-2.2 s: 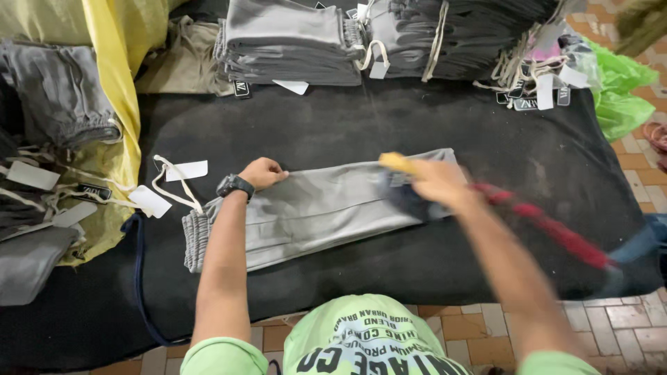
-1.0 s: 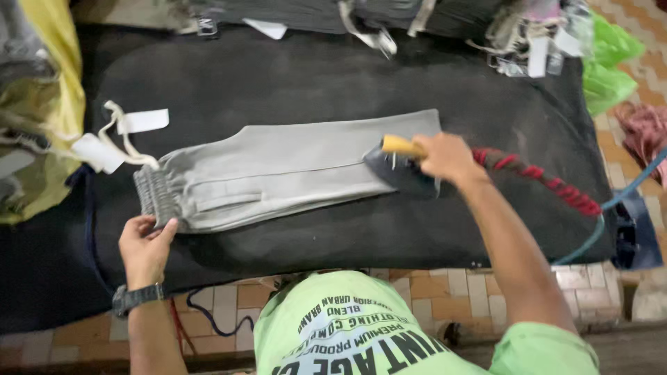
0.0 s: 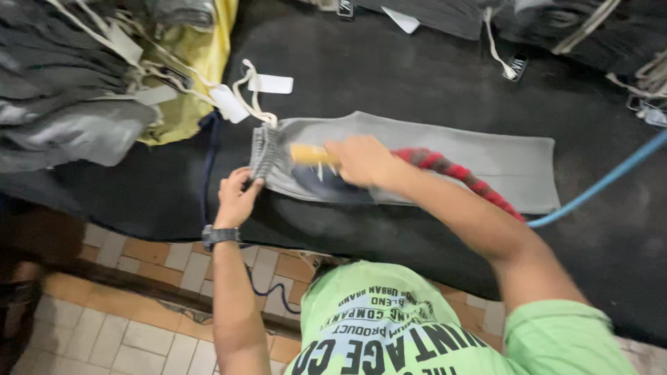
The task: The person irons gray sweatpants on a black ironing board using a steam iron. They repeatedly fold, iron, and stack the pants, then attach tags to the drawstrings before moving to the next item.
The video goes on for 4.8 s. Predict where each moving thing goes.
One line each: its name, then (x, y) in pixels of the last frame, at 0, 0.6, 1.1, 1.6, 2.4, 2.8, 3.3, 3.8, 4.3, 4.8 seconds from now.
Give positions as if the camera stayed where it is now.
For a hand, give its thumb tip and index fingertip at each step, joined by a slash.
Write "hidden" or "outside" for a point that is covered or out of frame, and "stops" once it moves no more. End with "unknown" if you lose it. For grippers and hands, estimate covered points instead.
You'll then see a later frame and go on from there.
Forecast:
steam iron with wooden handle: (325, 175) (574, 192) (605, 199) stops
gray sweatpants: (406, 161) (376, 162) (387, 162) (333, 147) (327, 163) (333, 152) (401, 140) outside outside outside
left hand: (261, 185)/(257, 177) (242, 174)/(212, 162) (403, 215)/(392, 178) (311, 161)/(308, 164) (294, 198)/(264, 193) (402, 148)/(400, 142) (339, 120)/(346, 117) outside outside (199, 34)/(190, 21)
right hand: (339, 167)/(332, 152) (599, 179)/(624, 173) (538, 189)/(562, 188) (406, 212)/(427, 187) (382, 206)/(390, 183) (403, 167)/(404, 158) (512, 159)/(490, 148) (533, 2)/outside (470, 31)/(481, 20) (393, 150)/(397, 135)

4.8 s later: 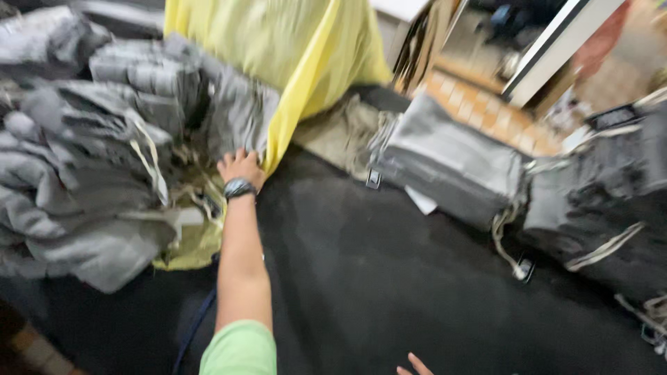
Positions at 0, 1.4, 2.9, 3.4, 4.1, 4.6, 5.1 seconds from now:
gray sweatpants: (238, 117) (396, 364) (338, 323) (338, 323) outside (410, 351) (401, 336)
white paper tag: hidden hidden hidden hidden (257, 205) (237, 181) (223, 164)
left hand: (261, 162)/(258, 151) (352, 301)/(359, 282) (205, 252)/(212, 244) (268, 274)/(257, 264) (533, 336)/(549, 319) (347, 254)/(345, 251) (236, 171)/(230, 170)
right hand: (404, 321)/(411, 305) outside (279, 339)/(286, 321) (357, 352)/(373, 342) outside outside outside

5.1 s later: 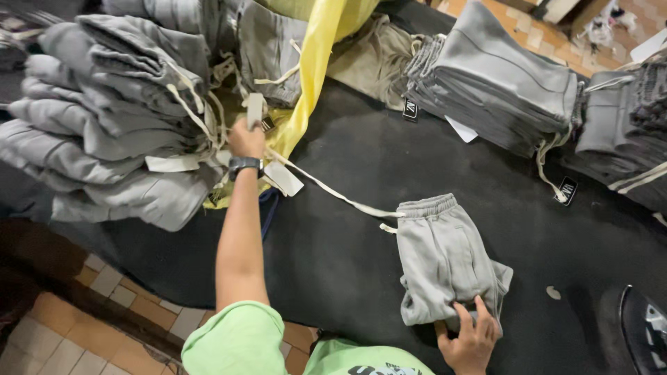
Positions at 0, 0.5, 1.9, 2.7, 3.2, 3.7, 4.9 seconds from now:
white paper tag: (254, 109) (171, 53) (229, 121) (262, 130) (263, 130) (254, 130) (226, 147)
left hand: (258, 120)/(251, 120) (196, 75)/(202, 74) (266, 151)/(261, 150) (258, 173)/(246, 141) (249, 165)/(255, 153) (256, 163)/(255, 155) (256, 178)/(239, 161)
right hand: (442, 321)/(458, 306) (446, 327)/(464, 313) (450, 326)/(472, 312) (284, 150)/(281, 147) (291, 149)/(285, 151) (284, 154)/(304, 142) (262, 176)/(257, 169)

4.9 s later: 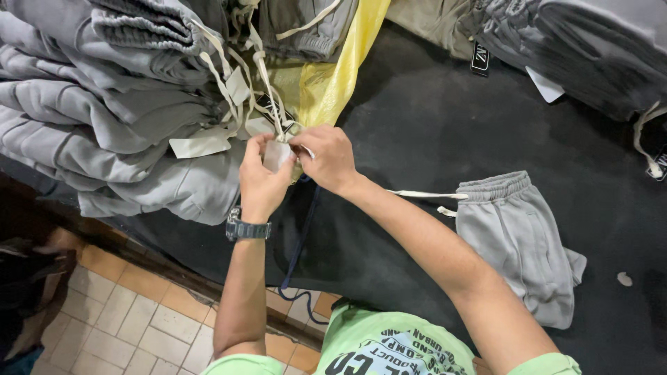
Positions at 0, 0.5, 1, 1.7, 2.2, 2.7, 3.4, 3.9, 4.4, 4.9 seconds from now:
white paper tag: (276, 156) (290, 157) (297, 148) (305, 135) (320, 136) (316, 152) (319, 158) (317, 165) (304, 141) (313, 145)
left hand: (293, 156)/(270, 135) (269, 136)/(276, 138) (281, 133)/(282, 130) (277, 124)/(280, 114) (280, 126)/(275, 109) (266, 138)/(254, 128) (279, 127)/(272, 116) (282, 131)/(288, 133) (280, 133)/(284, 130) (286, 129)/(287, 127)
right hand: (298, 152)/(292, 144) (287, 157)/(284, 146) (290, 132)/(288, 144) (303, 147)/(306, 131) (328, 141)/(320, 132) (316, 161)/(323, 151) (293, 142)/(291, 128) (298, 154)/(289, 133) (297, 147)/(295, 123) (314, 154)/(310, 112)

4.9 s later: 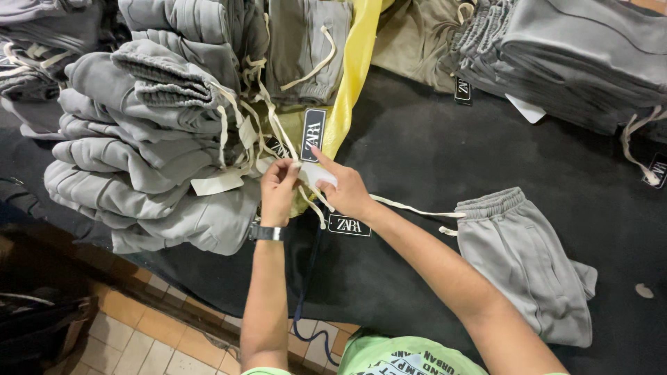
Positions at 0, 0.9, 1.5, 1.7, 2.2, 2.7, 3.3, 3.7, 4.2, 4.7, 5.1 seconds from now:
gray sweatpants: (526, 264) (526, 264) (537, 254) (538, 258) (553, 280) outside (533, 263) (539, 268) (642, 314) (602, 241) (553, 275)
white paper tag: (317, 177) (284, 171) (263, 167) stops
left hand: (294, 165)/(294, 163) (280, 162)/(280, 160) (295, 194)/(283, 179) (340, 220)/(336, 204) (543, 235)/(521, 215) (595, 254)/(552, 232) (474, 300)/(470, 280) (465, 292)/(461, 285) (508, 307)/(507, 296) (457, 284)/(452, 279) (483, 306)/(471, 297)
right hand: (319, 185)/(312, 148) (311, 155)/(311, 151) (381, 218)/(374, 205) (508, 267)/(517, 254) (584, 326)/(606, 317) outside outside outside outside outside outside

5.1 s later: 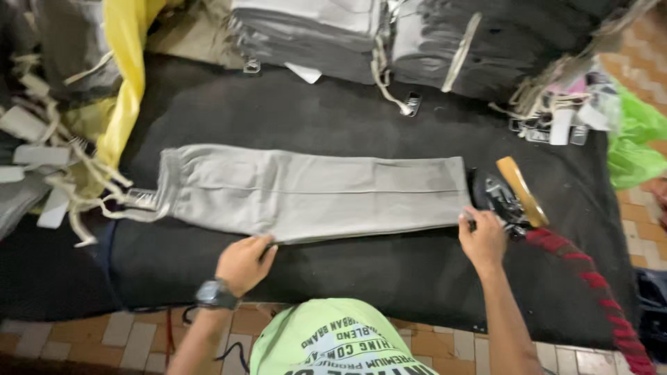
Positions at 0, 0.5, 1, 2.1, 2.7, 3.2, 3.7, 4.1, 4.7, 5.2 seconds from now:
steam iron with wooden handle: (508, 198) (499, 180) (377, 173) (414, 199) (265, 215) (192, 197) (146, 251) (377, 197) (501, 219) (501, 219)
gray sweatpants: (318, 195) (305, 191) (288, 206) (292, 199) (254, 191) (250, 198) (285, 183) (300, 191) (313, 203) (294, 162)
left hand: (269, 235)/(263, 233) (195, 158)/(162, 144) (172, 168)/(148, 171) (272, 240)/(270, 237) (188, 210)/(170, 213) (200, 210)/(187, 214) (186, 211)/(184, 217) (181, 209)/(178, 214) (234, 172)/(231, 160) (157, 166)/(158, 167)
right hand: (465, 213)/(469, 205) (505, 174)/(515, 175) (387, 168)/(384, 156) (431, 190)/(424, 176) (317, 193)/(321, 172) (278, 167)/(285, 153) (267, 200)/(262, 186) (425, 169)/(435, 150) (435, 161)/(439, 140) (494, 170)/(479, 160)

